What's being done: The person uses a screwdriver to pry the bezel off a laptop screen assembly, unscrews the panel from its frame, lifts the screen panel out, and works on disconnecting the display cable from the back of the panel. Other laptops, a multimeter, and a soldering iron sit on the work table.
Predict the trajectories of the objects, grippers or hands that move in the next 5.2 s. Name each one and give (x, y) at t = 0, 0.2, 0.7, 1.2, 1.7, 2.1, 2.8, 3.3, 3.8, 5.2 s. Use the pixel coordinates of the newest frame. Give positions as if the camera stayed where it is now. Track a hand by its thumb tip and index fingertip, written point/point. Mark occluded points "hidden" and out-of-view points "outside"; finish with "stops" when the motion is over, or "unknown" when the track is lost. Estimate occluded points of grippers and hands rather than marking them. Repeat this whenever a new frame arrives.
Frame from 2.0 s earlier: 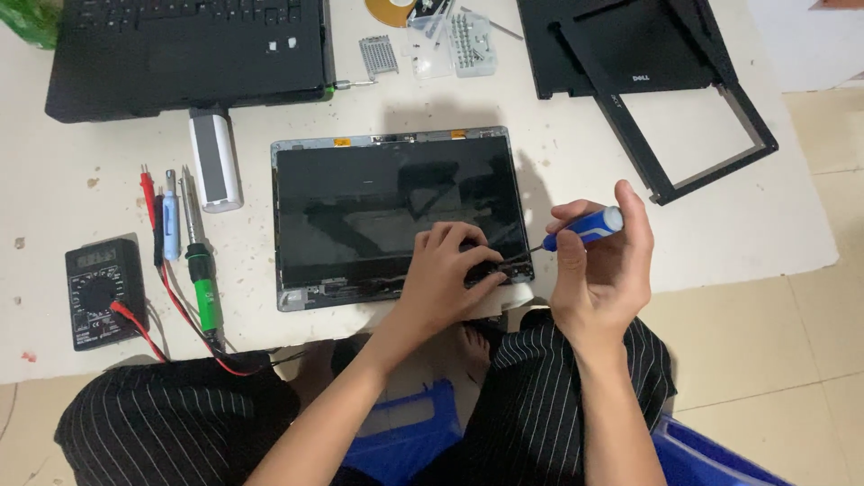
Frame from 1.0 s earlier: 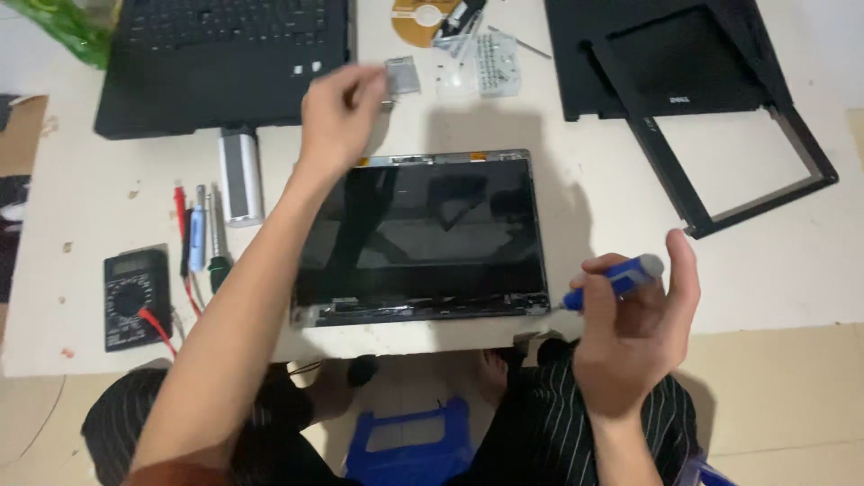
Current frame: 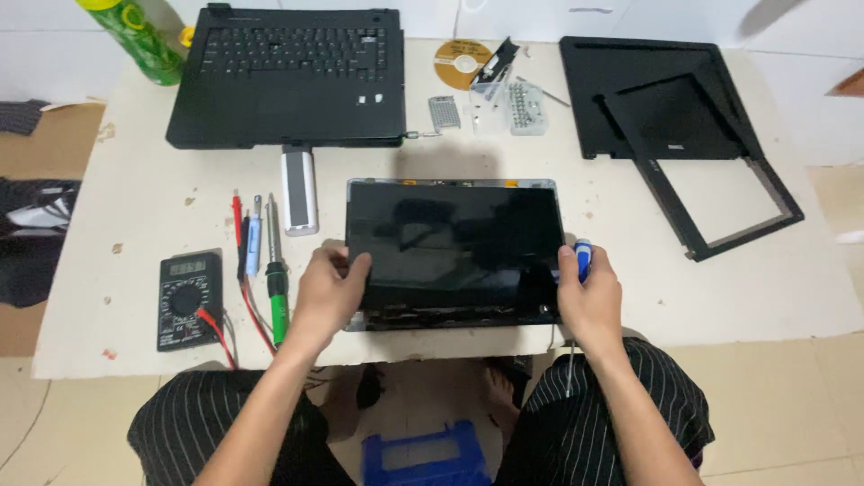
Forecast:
blue-handled screwdriver: (582, 262) (588, 260) (648, 267) (562, 293) (602, 284) (708, 300) (511, 291) (471, 276) (500, 241) (466, 273)
LCD screen panel: (454, 248) (453, 248) (444, 220) (465, 191) (492, 205) (640, 170) (555, 195) (532, 219) (523, 206) (523, 206)
thin display cable bundle: hidden hidden (413, 340) (413, 340) (473, 298) (490, 278) (513, 357) (471, 335) (446, 295) (425, 259)
left hand: (369, 255)/(350, 258) (362, 247)/(352, 258) (302, 220)/(321, 232) (314, 221)/(328, 234) (448, 325)/(468, 294) (460, 314)/(461, 305) (535, 383)/(543, 366) (472, 361)/(486, 340) (423, 302)/(445, 277) (418, 277)/(419, 260)
right hand: (568, 249)/(573, 254) (575, 250)/(574, 256) (637, 249)/(632, 255) (524, 292)/(523, 293) (575, 257)/(587, 283) (693, 251)/(695, 291) (516, 256)/(516, 216) (485, 252)/(477, 230) (489, 247)/(494, 257) (426, 272)/(428, 277)

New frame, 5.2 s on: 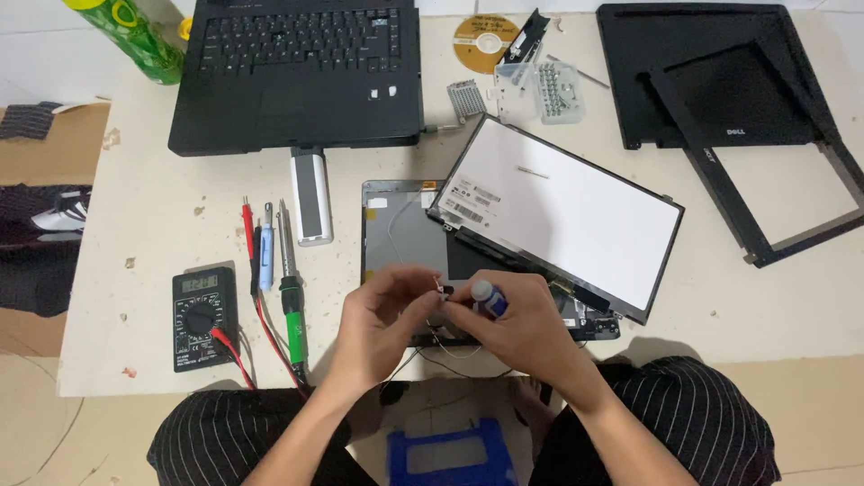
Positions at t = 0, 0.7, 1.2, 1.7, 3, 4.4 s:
blue-handled screwdriver: (491, 300) (531, 300) (511, 309) (507, 329) (487, 345) (477, 382)
thin display cable bundle: (444, 292) (453, 303) (454, 303) (454, 319) (452, 324) (447, 350)
left hand: (437, 300)/(438, 279) (438, 301)/(452, 301) (448, 312)/(438, 288) (456, 327)/(459, 314) (444, 321)/(449, 325) (442, 344)/(448, 349)
right hand: (445, 299)/(448, 304) (476, 292)/(469, 286) (465, 305)/(470, 302) (465, 321)/(462, 314) (466, 336)/(462, 335) (453, 358)/(460, 357)

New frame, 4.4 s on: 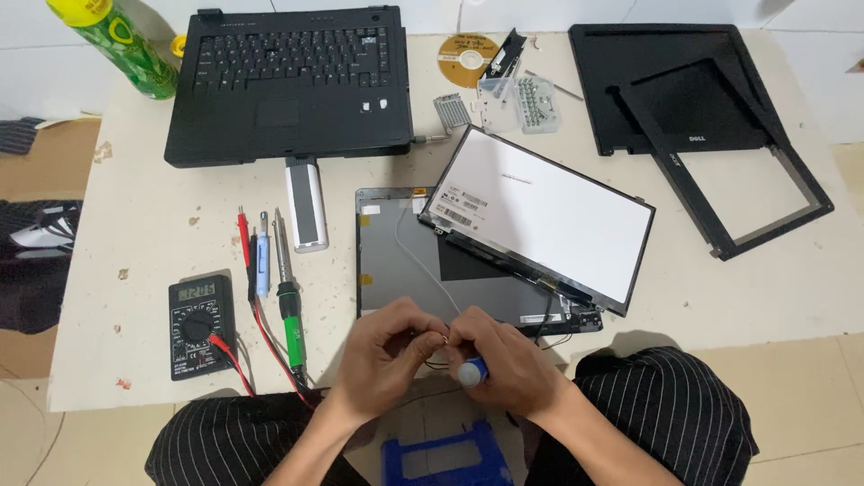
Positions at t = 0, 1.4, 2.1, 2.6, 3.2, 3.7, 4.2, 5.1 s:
blue-handled screwdriver: (474, 371) (499, 337) (498, 318) (496, 318) (502, 304) (494, 305) (481, 303) (490, 319)
thin display cable bundle: (444, 343) (452, 320) (451, 327) (443, 321) (448, 308) stops
left hand: (442, 334)/(446, 339) (443, 333)/(447, 320) (441, 327)/(447, 321) (432, 325)/(439, 319) (437, 312)/(442, 306) (439, 315)/(449, 312) (445, 312)/(450, 317) (439, 321)/(441, 309)
right hand: (451, 350)/(457, 349) (456, 320)/(457, 315) (458, 322)/(460, 331) (452, 320)/(449, 327) (455, 308)/(452, 311) (460, 309)/(460, 315) (461, 314)/(468, 321) (442, 324)/(448, 305)

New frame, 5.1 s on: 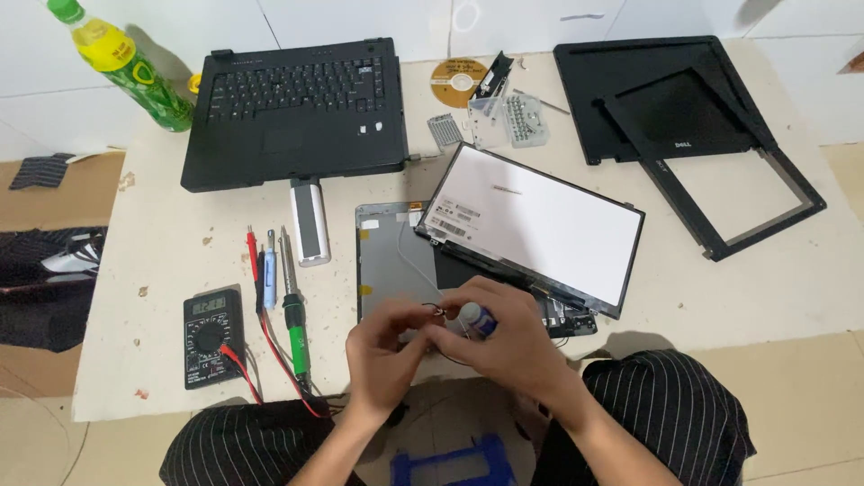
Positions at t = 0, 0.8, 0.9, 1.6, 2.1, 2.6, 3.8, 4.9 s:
blue-handled screwdriver: (477, 320) (485, 311) (484, 314) (464, 346) (476, 331) (472, 325) (484, 328) (470, 325)
left hand: (431, 325)/(433, 314) (434, 326)/(444, 305) (432, 323)/(443, 305) (423, 316)/(430, 313) (418, 314)/(438, 328) (423, 317)/(445, 325) (417, 315)/(430, 337) (430, 322)/(438, 325)
right hand: (431, 326)/(437, 309) (491, 314)/(453, 294) (461, 297)/(448, 286) (448, 321)/(440, 307) (437, 319)/(433, 311) (436, 317)/(434, 308) (446, 316)/(441, 310) (441, 326)/(442, 324)

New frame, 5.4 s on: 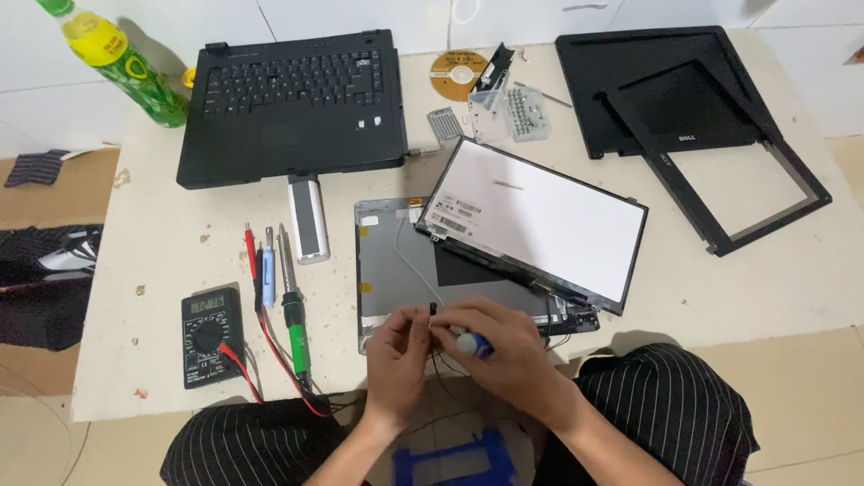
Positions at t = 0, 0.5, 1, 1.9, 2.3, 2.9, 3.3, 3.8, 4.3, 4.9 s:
blue-handled screwdriver: (474, 344) (454, 332) (472, 334) (492, 308) (494, 298) (621, 248) (805, 231) (636, 216) (473, 274) (499, 296)
thin display cable bundle: (433, 315) (434, 308) (438, 308) (462, 301) (468, 306) (412, 305) (416, 328) (434, 289) (447, 276) (455, 290)
left hand: (424, 316)/(442, 327) (430, 324)/(437, 315) (429, 318)/(426, 313) (443, 321)/(444, 297) (449, 322)/(466, 302) (398, 296)/(407, 302) (356, 295)/(368, 285) (418, 300)/(412, 280) (445, 281)/(441, 279) (443, 290)/(450, 291)
right hand: (436, 335)/(431, 320) (436, 329)/(441, 326) (436, 331)/(439, 318) (464, 320)/(472, 329) (466, 304)/(468, 288) (582, 238)/(585, 257) (837, 194)/(828, 214) (612, 217)/(612, 193) (458, 277)/(454, 271) (464, 294)/(466, 296)

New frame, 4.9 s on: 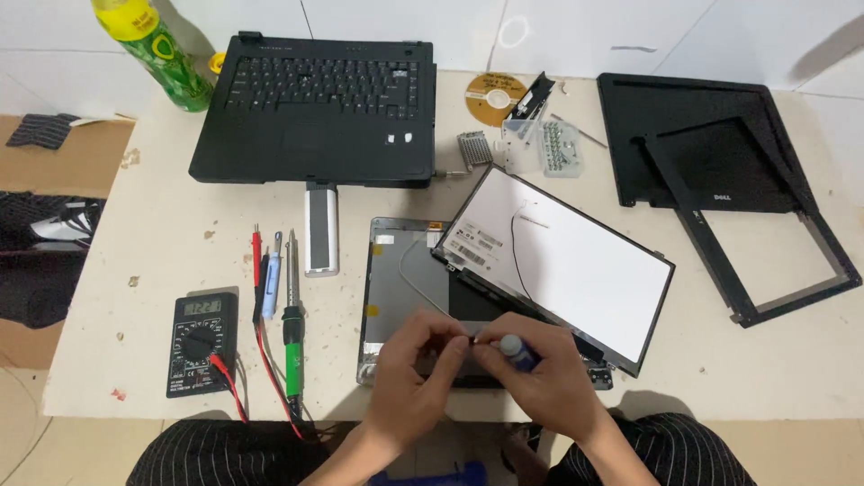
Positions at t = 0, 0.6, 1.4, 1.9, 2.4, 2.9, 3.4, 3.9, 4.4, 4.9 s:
blue-handled screwdriver: (518, 354) (535, 350) hidden hidden (552, 377) (536, 398) (532, 401) (547, 396) (540, 399) (551, 388)
thin display cable bundle: (471, 340) (486, 343) (500, 352) (500, 360) (498, 372) (486, 383) (486, 383) (486, 380) (488, 385) (493, 387)
left hand: (459, 340)/(465, 342) (477, 358)/(479, 348) (485, 358)/(488, 348) (482, 360)/(489, 349) (487, 373)/(486, 372) (484, 382)/(483, 376) (485, 386)/(481, 380) (485, 382)/(478, 376) (485, 387)/(482, 378) (487, 388)/(484, 378)
right hand: (480, 346)/(481, 348) (496, 337)/(499, 346) (530, 323)/(528, 319) unknown

